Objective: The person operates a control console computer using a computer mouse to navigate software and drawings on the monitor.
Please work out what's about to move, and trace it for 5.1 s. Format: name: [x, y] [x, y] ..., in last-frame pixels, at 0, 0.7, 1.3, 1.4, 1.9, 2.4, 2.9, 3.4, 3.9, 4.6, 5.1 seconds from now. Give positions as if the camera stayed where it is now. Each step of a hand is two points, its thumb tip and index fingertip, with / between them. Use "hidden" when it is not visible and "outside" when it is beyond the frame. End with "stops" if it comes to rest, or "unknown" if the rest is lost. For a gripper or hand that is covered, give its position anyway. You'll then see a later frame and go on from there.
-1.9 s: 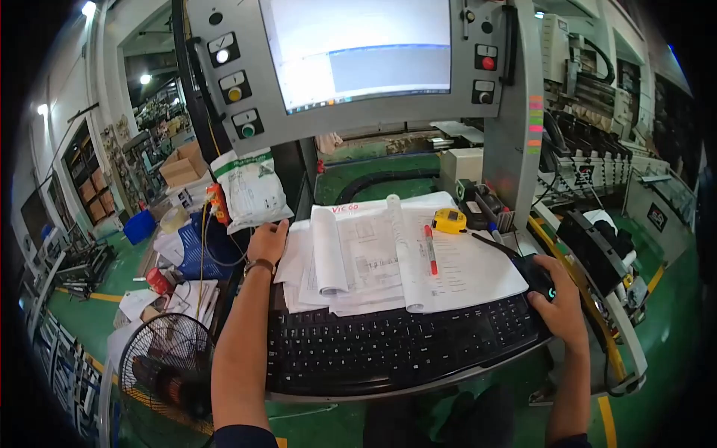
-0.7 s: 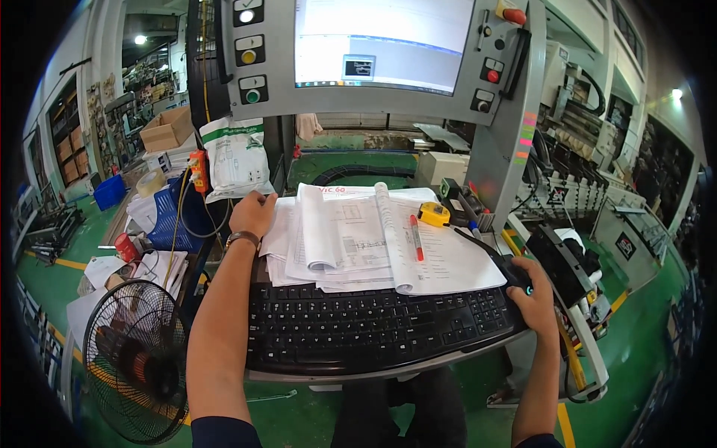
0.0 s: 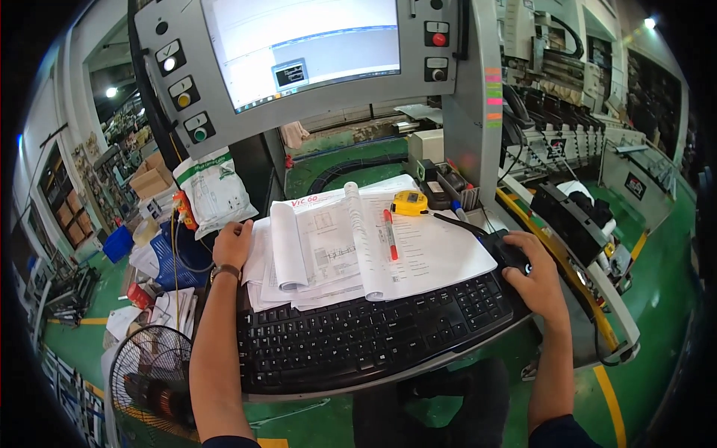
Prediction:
left hand: [248, 222]/[240, 229] [247, 223]/[239, 230] [239, 222]/[232, 228] stops

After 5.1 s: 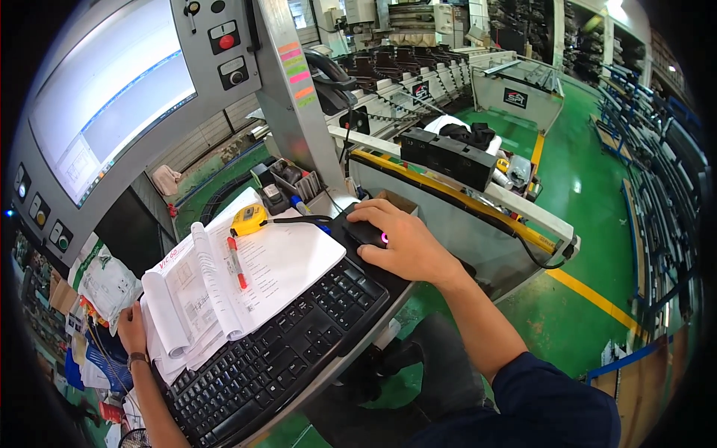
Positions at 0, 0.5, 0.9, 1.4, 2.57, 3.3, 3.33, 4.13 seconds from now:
black computer mouse: [362, 230] [362, 230] [377, 219] [393, 201] [361, 231] stops
left hand: [134, 303]/[134, 309] [134, 303]/[133, 310] [145, 303]/[145, 307] [148, 292]/[148, 302] [135, 304]/[134, 310] stops
right hand: [365, 249]/[355, 218] [366, 249]/[356, 221] [388, 236]/[368, 205] [389, 209]/[377, 186] [355, 250]/[352, 220] stops

